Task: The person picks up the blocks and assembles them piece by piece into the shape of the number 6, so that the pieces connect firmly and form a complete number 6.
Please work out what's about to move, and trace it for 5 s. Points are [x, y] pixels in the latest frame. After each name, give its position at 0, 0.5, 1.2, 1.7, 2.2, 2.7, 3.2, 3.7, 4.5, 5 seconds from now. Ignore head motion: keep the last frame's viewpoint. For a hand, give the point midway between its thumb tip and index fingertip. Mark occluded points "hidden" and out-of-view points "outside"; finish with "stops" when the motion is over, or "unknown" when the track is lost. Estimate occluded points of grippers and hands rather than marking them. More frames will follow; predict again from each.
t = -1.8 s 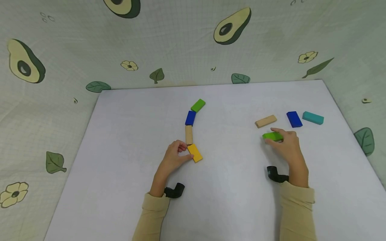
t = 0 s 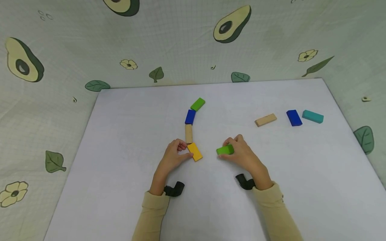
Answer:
green block: [226, 151] [217, 157] [213, 156] stops
left hand: [190, 152] [190, 152] [190, 152] [191, 152] [191, 152] [191, 152] [191, 152] [191, 152] [186, 146] [186, 137]
right hand: [224, 153] [218, 159] [214, 157] [213, 154] [215, 154] [215, 154] [218, 149] [247, 132] [273, 126] [274, 122]

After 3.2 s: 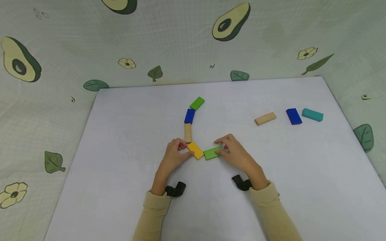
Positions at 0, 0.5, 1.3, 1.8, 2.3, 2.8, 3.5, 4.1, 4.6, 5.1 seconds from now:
plain wooden block: [265, 118] [265, 118] [265, 118] [265, 118] [265, 118] [266, 118] [261, 120] [256, 120] stops
left hand: [190, 151] [190, 151] [186, 146] [185, 136] stops
right hand: [218, 148] [247, 131] [272, 125] [274, 121] [273, 120] [272, 120] [272, 122] [262, 119] [262, 121] [261, 122]

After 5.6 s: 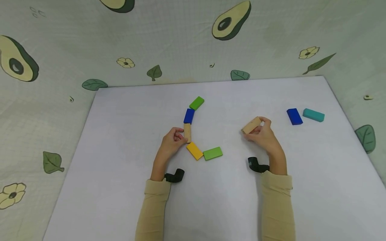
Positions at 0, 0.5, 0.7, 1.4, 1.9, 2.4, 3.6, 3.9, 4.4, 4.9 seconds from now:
plain wooden block: [252, 125] [245, 126] [244, 127] [231, 135] [226, 139] [221, 141] [222, 141] stops
right hand: [257, 126] [250, 127] [247, 128] [234, 134] [230, 137] [227, 140] [225, 140] [227, 139] [229, 136] [249, 124]

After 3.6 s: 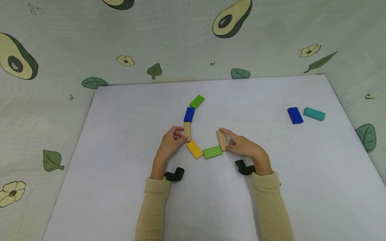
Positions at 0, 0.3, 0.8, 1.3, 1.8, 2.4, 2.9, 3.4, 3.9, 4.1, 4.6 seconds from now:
dark blue block: [295, 115] [295, 115] [295, 115] [295, 115] [295, 115] [295, 115] [295, 115] [295, 115] [294, 118] [289, 120] [269, 118]
right hand: [225, 139] [227, 138] [229, 135] [249, 123] [280, 118] [303, 122] [304, 122] [304, 121] [303, 124] [298, 125] [278, 123]

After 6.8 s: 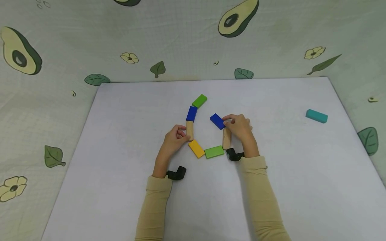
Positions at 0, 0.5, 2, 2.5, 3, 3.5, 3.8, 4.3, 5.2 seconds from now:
teal block: [317, 116] [317, 116] [317, 116] [317, 116] [316, 114] [316, 116] [315, 116] [309, 115] [252, 106]
left hand: [188, 133] [188, 133] [188, 134] [186, 130] [185, 117] [188, 115] stops
right hand: [226, 121] [228, 120] [232, 123] [273, 112] [318, 111] [325, 115] [324, 116] [317, 115] [256, 107]

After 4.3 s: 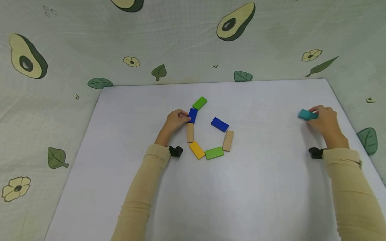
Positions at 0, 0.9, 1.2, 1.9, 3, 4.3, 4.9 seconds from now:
teal block: [308, 115] [251, 107] [231, 111] [205, 119] [201, 124] stops
right hand: [316, 115] [255, 107] [233, 111] [206, 119] [203, 124] [221, 122] [220, 123]

